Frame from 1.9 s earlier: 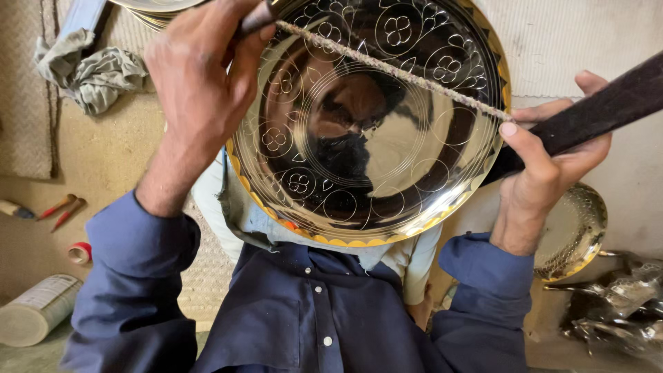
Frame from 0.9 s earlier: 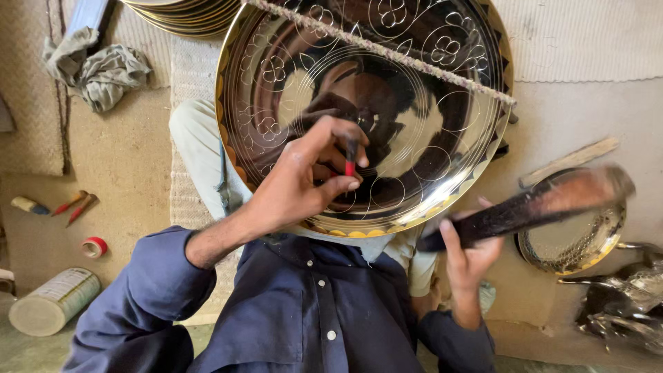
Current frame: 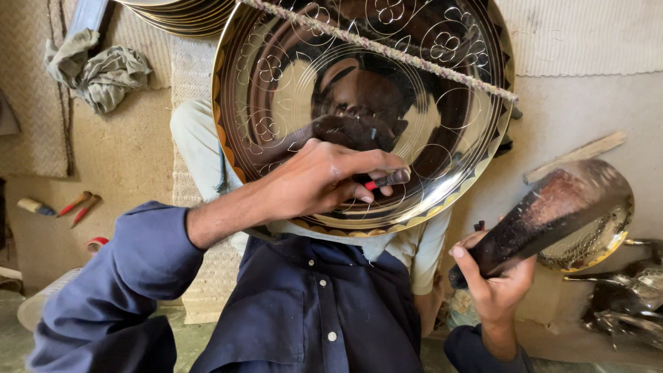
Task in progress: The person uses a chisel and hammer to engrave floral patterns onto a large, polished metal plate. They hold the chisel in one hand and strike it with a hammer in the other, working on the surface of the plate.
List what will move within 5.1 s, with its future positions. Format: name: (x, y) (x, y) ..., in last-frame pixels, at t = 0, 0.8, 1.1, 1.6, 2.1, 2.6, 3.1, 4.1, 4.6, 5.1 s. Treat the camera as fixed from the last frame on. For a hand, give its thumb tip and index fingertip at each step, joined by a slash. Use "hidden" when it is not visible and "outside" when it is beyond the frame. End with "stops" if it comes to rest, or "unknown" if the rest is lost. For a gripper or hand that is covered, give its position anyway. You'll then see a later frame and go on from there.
small metal chisel with red band: (385, 180) (391, 192) (393, 194) (390, 195) (346, 169) (327, 172) (327, 165) (341, 166) (382, 178) (394, 199)
dark wooden bat-shaped mallet: (539, 221) (572, 278) (566, 268) (496, 210) (448, 159) (410, 147) (486, 93) (436, 125) (526, 170) (453, 220)
left hand: (369, 194)/(403, 161) (370, 203)/(412, 173) (366, 199)/(412, 178) (355, 196)/(407, 176) (338, 185)/(350, 144) (335, 184)/(320, 148) (340, 179)/(321, 148) (348, 183)/(341, 143) (366, 193)/(390, 154) (370, 204)/(417, 185)
right hand: (460, 246)/(498, 226) (498, 268)/(613, 277) (484, 256)/(579, 260) (464, 255)/(516, 210) (486, 215)/(492, 150) (505, 202)/(448, 134) (506, 183)/(504, 110) (488, 190)/(466, 107) (495, 238)/(541, 174) (465, 262)/(486, 223)

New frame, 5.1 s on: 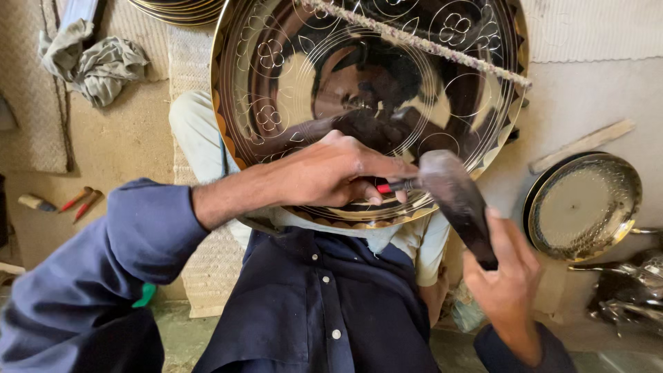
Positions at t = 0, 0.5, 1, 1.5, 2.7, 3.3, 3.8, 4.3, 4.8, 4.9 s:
small metal chisel with red band: (398, 185) (401, 221) (413, 190) (400, 159) (404, 189) (366, 151) (323, 150) (328, 158) (317, 154) (327, 164)
dark wooden bat-shaped mallet: (459, 207) (514, 262) (477, 267) (500, 221) (486, 226) (525, 139) (450, 89) (414, 136) (444, 77) (412, 141)
left hand: (373, 191)/(421, 170) (370, 212)/(425, 226) (374, 187)/(429, 193) (380, 172)/(427, 144) (363, 180)/(432, 183) (349, 157)/(377, 128) (332, 162)/(317, 126) (340, 161)/(316, 133) (340, 164)/(309, 144) (340, 163)/(308, 146)
right hand: (470, 249)/(493, 209) (455, 247)/(526, 235) (446, 240)/(478, 240) (427, 226)/(470, 214) (455, 234)/(490, 223) (486, 206)/(535, 143) (500, 181)/(466, 95) (527, 180)/(447, 111) (515, 175)/(474, 76) (526, 182)/(441, 121)

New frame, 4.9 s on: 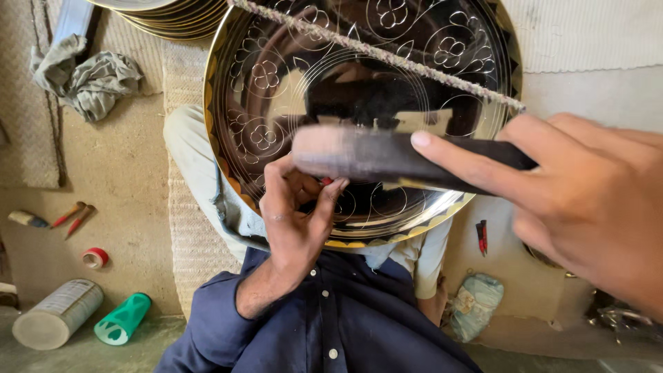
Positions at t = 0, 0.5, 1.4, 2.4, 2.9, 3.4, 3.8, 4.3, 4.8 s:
small metal chisel with red band: (325, 180) (357, 166) (391, 197) (368, 171) (405, 201) (413, 222) (407, 232) (400, 185) (392, 200)
dark wooden bat-shaped mallet: (409, 159) (447, 144) (457, 198) (444, 158) (503, 218) (461, 253) (460, 260) (517, 310) (535, 287)
left hand: (338, 178)/(306, 163) (352, 183)/(354, 145) (351, 193)/(406, 179) (360, 184)/(370, 155) (371, 201)/(426, 189) (384, 221)/(437, 234) (385, 230)/(437, 245) (370, 202)/(415, 169) (362, 201)/(414, 188)
right hand: (524, 199)/(438, 141) (503, 195)/(491, 123) (469, 239)/(482, 208) (508, 207)/(488, 144) (483, 242)/(507, 208) (442, 263)/(488, 253) (453, 273)/(470, 263) (435, 251)/(461, 255) (451, 253)/(481, 249)

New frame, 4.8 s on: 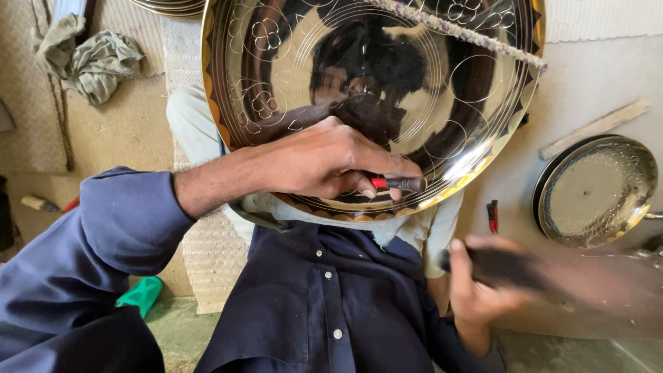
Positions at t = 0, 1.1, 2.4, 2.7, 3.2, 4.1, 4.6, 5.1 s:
small metal chisel with red band: (398, 183) (399, 205) (323, 161) (302, 151) (335, 160) (378, 179) (390, 224) (356, 161)
dark wooden bat-shaped mallet: (549, 276) (506, 252) (531, 97) (480, 122) (515, 153) (497, 183) (457, 260) (488, 231)
left hand: (366, 185)/(421, 170) (365, 193)/(426, 203) (332, 173)/(315, 143) (326, 167)/(295, 132) (338, 180)/(334, 139) (348, 196)/(389, 161) (356, 224)/(416, 216) (346, 181)/(369, 141)
right hand: (459, 242)/(491, 237) (450, 243)/(516, 229) (485, 183)/(461, 104) (500, 217)/(506, 109) (512, 219)/(539, 183) (484, 241)/(518, 182) (430, 278)/(497, 262) (448, 260)/(509, 229)

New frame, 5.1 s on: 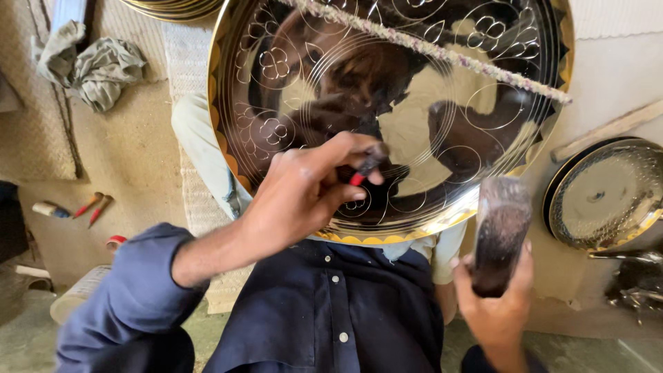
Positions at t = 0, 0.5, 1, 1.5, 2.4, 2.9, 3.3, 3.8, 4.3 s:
small metal chisel with red band: (366, 168) (362, 172) (322, 169) (317, 169) (378, 184) (393, 222) (376, 180) (364, 173) (328, 169)
dark wooden bat-shaped mallet: (499, 236) (470, 182) (425, 151) (419, 138) (499, 187) (449, 237) (541, 211) (446, 191) (423, 164)
left hand: (354, 187)/(380, 147) (342, 189)/(369, 145) (326, 185)/(312, 145) (331, 188)/(310, 154) (355, 203)/(392, 161) (367, 223)/(417, 203) (350, 198)/(387, 158) (346, 194)/(369, 149) (333, 190)/(324, 154)
right hand: (457, 264)/(522, 235) (503, 244)/(506, 196) (497, 208)/(468, 124) (485, 207)/(434, 121) (496, 253)/(535, 182) (449, 278)/(477, 243) (474, 276)/(554, 218) (471, 263)/(484, 187) (486, 244)/(477, 148)

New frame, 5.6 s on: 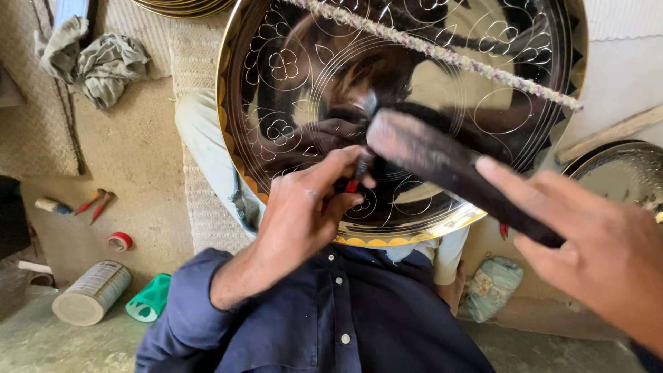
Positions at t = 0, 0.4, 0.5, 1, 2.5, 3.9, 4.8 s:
small metal chisel with red band: (358, 173) (339, 173) (337, 172) (337, 172) (395, 195) (343, 170) (322, 177)
dark wooden bat-shaped mallet: (461, 174) (442, 154) (443, 152) (564, 105) (475, 206) (465, 120) (443, 78)
left hand: (354, 195)/(361, 146) (348, 195)/(336, 157) (348, 195)/(331, 160) (353, 192)/(332, 157) (374, 209)/(417, 169) (347, 195)/(335, 144) (344, 190)/(310, 164)
right hand: (518, 235)/(502, 158) (512, 221)/(486, 141) (515, 212)/(481, 140) (508, 204)/(494, 114) (513, 264)/(509, 198) (531, 222)/(507, 168) (533, 166)/(507, 65)

